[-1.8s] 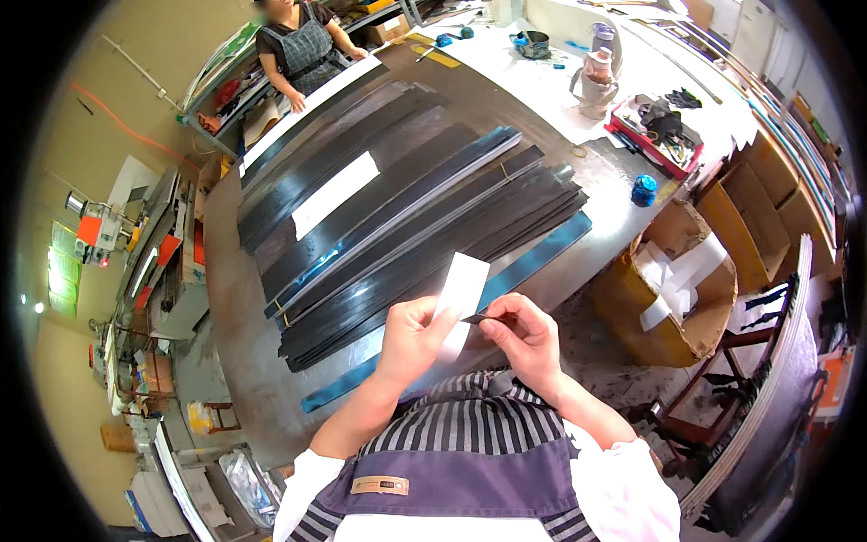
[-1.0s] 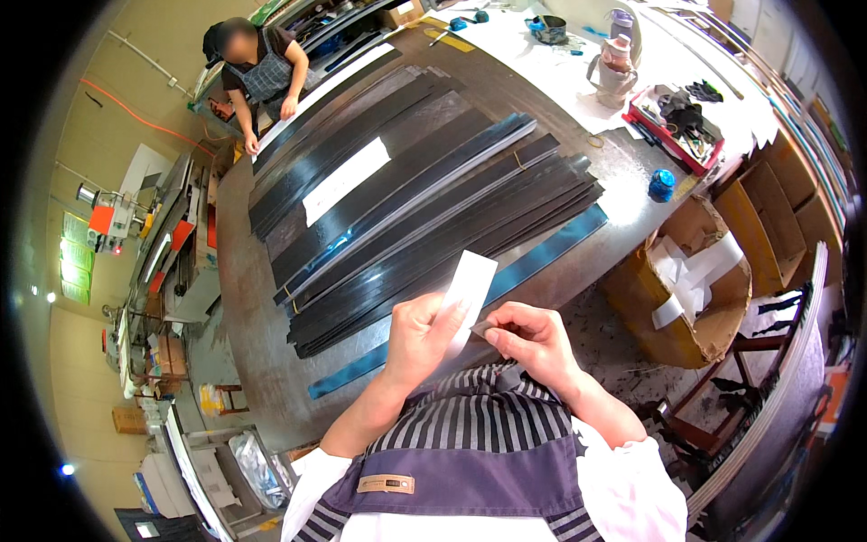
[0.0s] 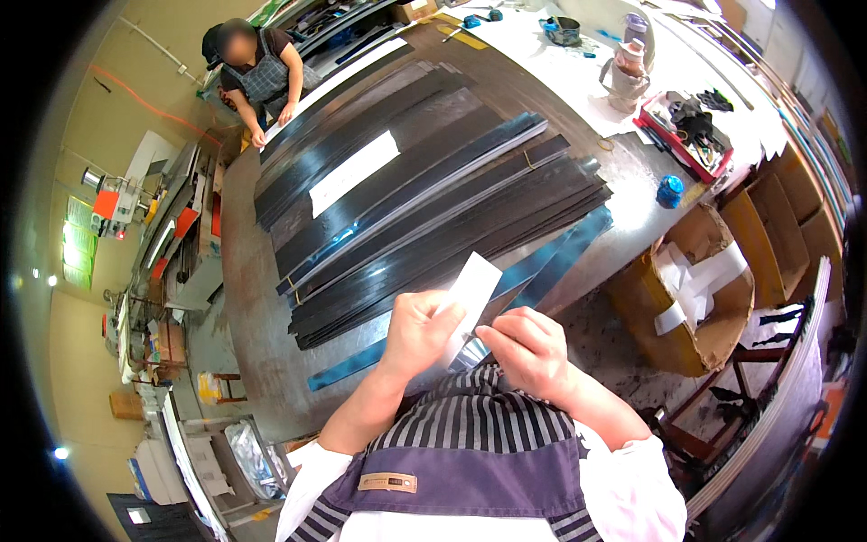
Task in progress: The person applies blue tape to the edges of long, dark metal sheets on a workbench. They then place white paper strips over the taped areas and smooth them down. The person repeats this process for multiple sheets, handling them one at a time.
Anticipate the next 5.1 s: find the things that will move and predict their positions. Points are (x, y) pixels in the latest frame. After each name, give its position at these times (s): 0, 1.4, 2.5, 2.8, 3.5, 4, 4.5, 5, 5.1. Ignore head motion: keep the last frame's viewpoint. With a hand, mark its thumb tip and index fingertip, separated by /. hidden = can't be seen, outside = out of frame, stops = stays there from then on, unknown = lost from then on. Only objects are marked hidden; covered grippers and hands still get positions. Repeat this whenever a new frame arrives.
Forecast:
white-backed blue film strip: (466, 309) (463, 298) (460, 315) (460, 316) (404, 305) (442, 282) (521, 251) (548, 250) (549, 247)
left hand: (463, 301)/(458, 325) (467, 292)/(472, 281) (467, 288)/(464, 290) (464, 289)/(457, 290) (396, 257)/(394, 264) (441, 210)/(439, 216) (486, 264)/(512, 284) (548, 253)/(551, 259) (550, 250)/(551, 258)
right hand: (492, 348)/(483, 331) (479, 315)/(474, 308) (477, 306)/(477, 301) (476, 307)/(466, 305) (626, 323)/(628, 321) (505, 333)/(517, 305) (552, 190)/(547, 187) (608, 180)/(604, 188) (611, 214)/(607, 216)

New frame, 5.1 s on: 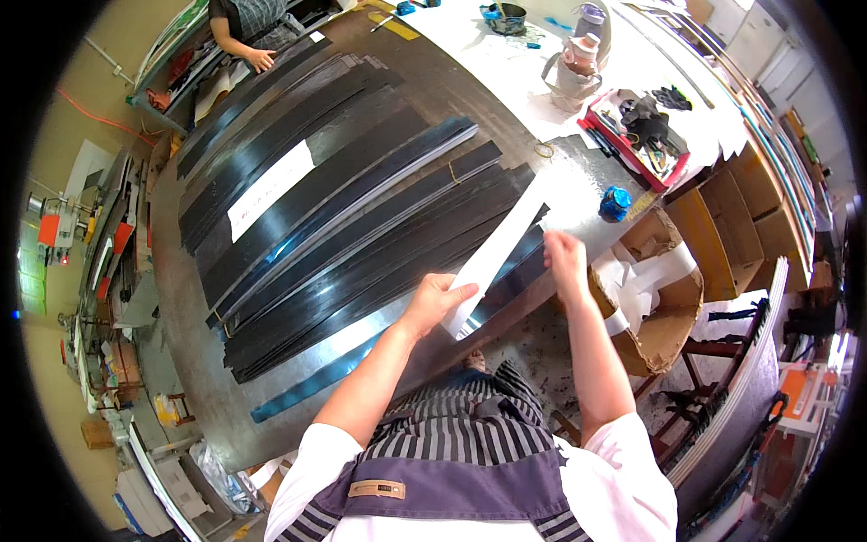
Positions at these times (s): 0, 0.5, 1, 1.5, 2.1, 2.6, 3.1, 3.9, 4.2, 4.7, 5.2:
white-backed blue film strip: (473, 282) (478, 273) (497, 255) (508, 239) (511, 230) (516, 228) (502, 231) (510, 225) (509, 226) (501, 219) (463, 221)
left hand: (473, 287)/(476, 292) (476, 278)/(479, 286) (498, 261)/(497, 270) (504, 241)/(503, 257) (510, 229)/(513, 246) (517, 230)/(519, 244) (505, 236)/(505, 234) (520, 229)/(520, 241) (515, 232)/(517, 235) (505, 232)/(508, 231) (496, 190)/(504, 194)
right hand: (545, 236)/(540, 236) (494, 303)/(494, 298) (514, 288)/(514, 283) (538, 280)/(536, 263) (548, 269)/(548, 252) (539, 260)/(546, 249) (571, 216)/(570, 206) (525, 246)/(517, 241) (521, 246)/(518, 244) (594, 267)/(595, 257) (555, 319)/(549, 273)

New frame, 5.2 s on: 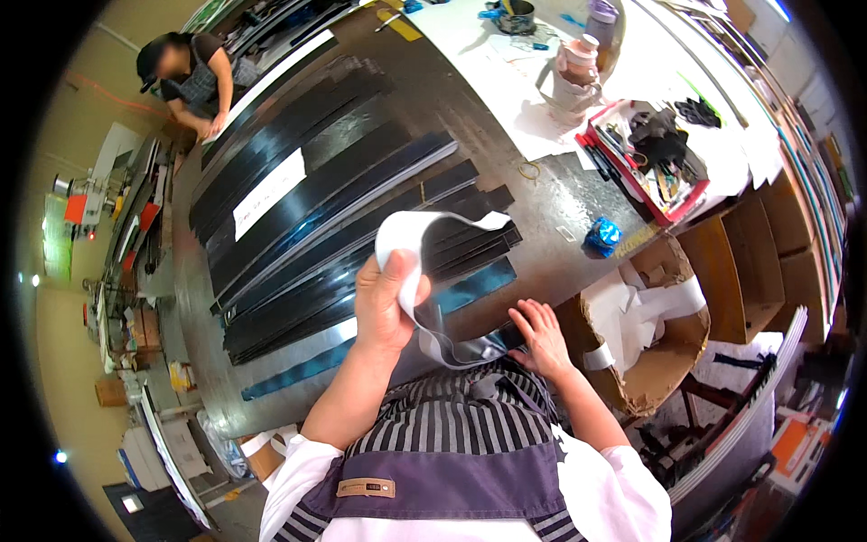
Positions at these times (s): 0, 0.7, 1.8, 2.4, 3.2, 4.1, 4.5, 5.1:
white-backed blue film strip: (404, 257) (251, 366) hidden hidden hidden hidden hidden hidden
blue-coated metal strip: (355, 346) (355, 346) (347, 352) (358, 348) (368, 344) (359, 362) (357, 347) (337, 256)
left hand: (393, 252)/(415, 249) (187, 367)/(192, 353) (265, 400)/(248, 410) (285, 387)/(278, 366) (314, 532)/(345, 514) (289, 395)/(287, 380) (271, 395)/(268, 385) (256, 316)/(254, 301)
right hand: (515, 354)/(512, 309) (482, 324)/(463, 314) (501, 309)/(478, 271) (440, 316)/(425, 299) (476, 298)/(467, 283) (510, 308)/(494, 285) (497, 307)/(483, 288) (466, 195)/(446, 176)

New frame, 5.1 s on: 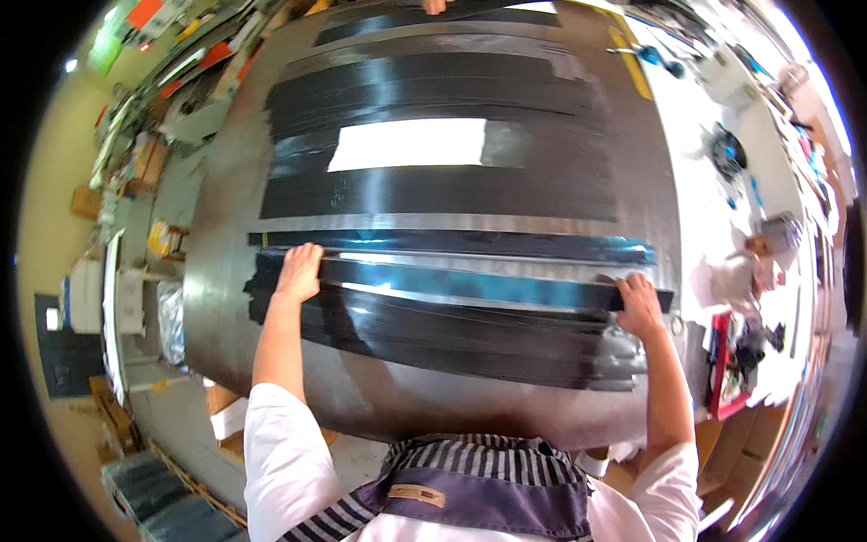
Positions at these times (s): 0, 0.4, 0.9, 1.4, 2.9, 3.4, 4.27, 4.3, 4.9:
blue-coated metal strip: (467, 283) (445, 282) (459, 245) (474, 255) (479, 238) stops
black metal strip: hidden hidden hidden hidden (487, 364) (480, 358) (460, 379) (460, 381) (455, 359)
left hand: (311, 273)/(318, 255) (306, 270)/(317, 253) (300, 283)/(313, 256) (358, 228)/(355, 230) (471, 350)/(480, 328) (478, 347)/(482, 332) (428, 380)/(416, 369) (428, 380)/(416, 370) (465, 401)/(462, 390)
right hand: (624, 312)/(620, 282) (624, 320)/(619, 286) (620, 281)/(622, 239) (615, 284)/(599, 258) (652, 368)/(668, 359) (627, 349)/(637, 348) (627, 389)/(637, 387) (630, 388)/(640, 385) (663, 296)/(668, 292)

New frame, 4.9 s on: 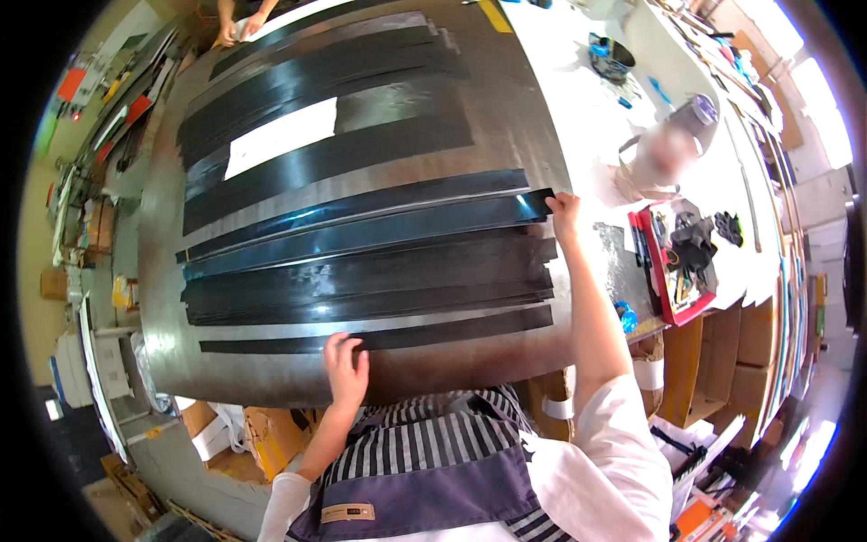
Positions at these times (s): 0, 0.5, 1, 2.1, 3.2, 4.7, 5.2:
blue film strip: (368, 233) (371, 300) (375, 369) (386, 373) stops
white backing paper strip: hidden hidden (362, 379) (399, 382) stops
left hand: (364, 353)/(357, 342) (258, 292)/(255, 268) (244, 367)/(234, 394) (513, 370)/(529, 361) (513, 371)/(533, 359) (526, 357)/(530, 349) (488, 378)/(500, 371)
right hand: (548, 202)/(555, 198) (576, 359)/(580, 337) (549, 350)/(557, 346) (535, 369)/(535, 355) (539, 362)/(540, 360) (538, 344)/(546, 346) (557, 339)/(561, 333)

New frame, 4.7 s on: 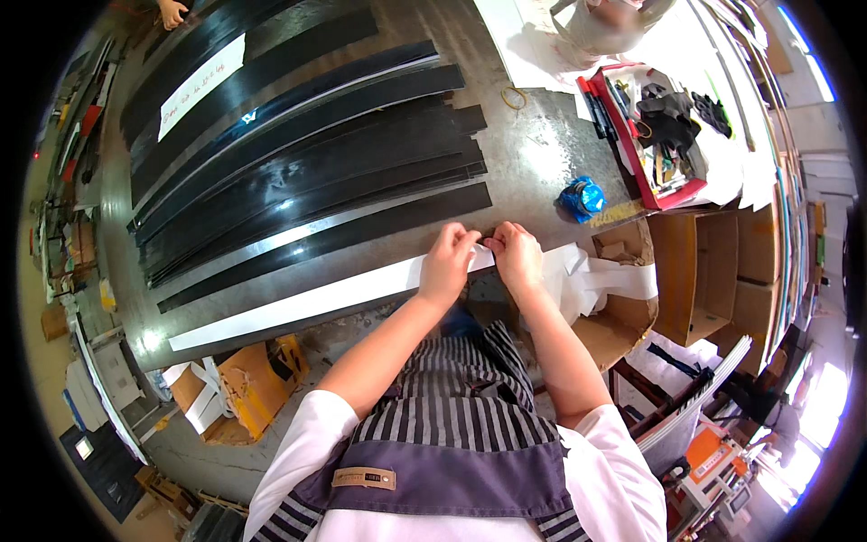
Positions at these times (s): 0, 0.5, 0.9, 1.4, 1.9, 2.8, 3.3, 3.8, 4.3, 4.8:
blue film strip: (332, 298) (330, 299) (329, 298) (325, 300) (321, 300) (303, 306) (282, 308) (251, 320) (236, 327) (243, 318)
white backing paper strip: (332, 298) (330, 299) (329, 298) (324, 300) (319, 302) (307, 312) (255, 333) (215, 371) (222, 381) (225, 393)
blue tape-wrapped weight: (580, 199) (580, 199) (566, 208) (472, 253) stops
left hand: (473, 254)/(475, 243) (431, 284)/(443, 274) (435, 284)/(443, 276) (433, 280)/(437, 265) (404, 283)/(408, 274) (307, 311)/(309, 302) (253, 327)/(258, 315) (209, 336)/(209, 329) (188, 340)/(186, 336) (186, 361)/(191, 360)
right hand: (489, 240)/(499, 241) (511, 231)/(515, 223) (556, 220)/(581, 192) (457, 277)/(481, 231) (430, 326)/(422, 315) (333, 354)/(334, 351) (259, 352)/(254, 326) (225, 420)/(223, 416) (277, 443)/(278, 440) (263, 423)/(262, 422)

